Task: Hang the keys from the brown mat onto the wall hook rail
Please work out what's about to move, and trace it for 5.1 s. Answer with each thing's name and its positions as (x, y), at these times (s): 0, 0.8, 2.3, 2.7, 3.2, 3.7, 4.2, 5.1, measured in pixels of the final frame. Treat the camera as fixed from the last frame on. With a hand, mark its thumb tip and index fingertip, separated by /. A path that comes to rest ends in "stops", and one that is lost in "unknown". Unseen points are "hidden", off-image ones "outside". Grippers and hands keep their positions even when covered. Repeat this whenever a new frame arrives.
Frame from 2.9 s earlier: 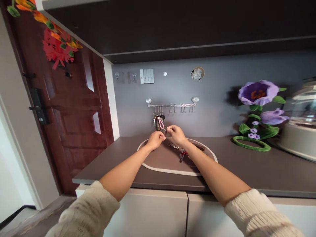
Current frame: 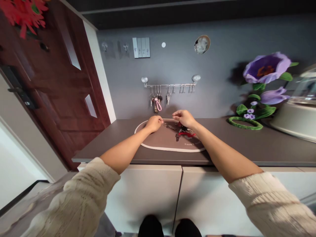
silver keys on a ring: (170, 127) (170, 126) (166, 120) (168, 119) (175, 112) (176, 99) stops
left hand: (163, 122)/(163, 122) (166, 125)/(165, 126) (167, 114)/(165, 114) (169, 114)/(167, 114) (169, 114)/(168, 116) (170, 115)/(168, 118) (169, 116)/(168, 119) (178, 121)/(176, 121)
right hand: (174, 117)/(172, 116) (174, 125)/(172, 125) (168, 116)/(169, 117) (170, 115)/(170, 116) (176, 108)/(177, 109) (178, 96)/(179, 95) (175, 95)/(175, 94) (181, 106)/(180, 106)

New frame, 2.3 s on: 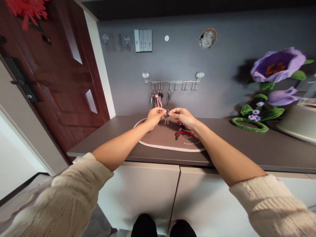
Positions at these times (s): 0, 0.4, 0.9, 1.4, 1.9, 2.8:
silver keys on a ring: (166, 118) (168, 116) (175, 109) (177, 96) stops
left hand: (167, 111)/(166, 111) (170, 111)/(168, 112) (169, 111)/(168, 114) (170, 113)/(168, 116) (169, 113)/(168, 117) (178, 119)/(176, 119)
right hand: (169, 114)/(169, 114) (170, 112)/(171, 113) (177, 105)/(178, 107) (180, 93)/(181, 92) (177, 93)/(177, 92) (182, 104)/(181, 103)

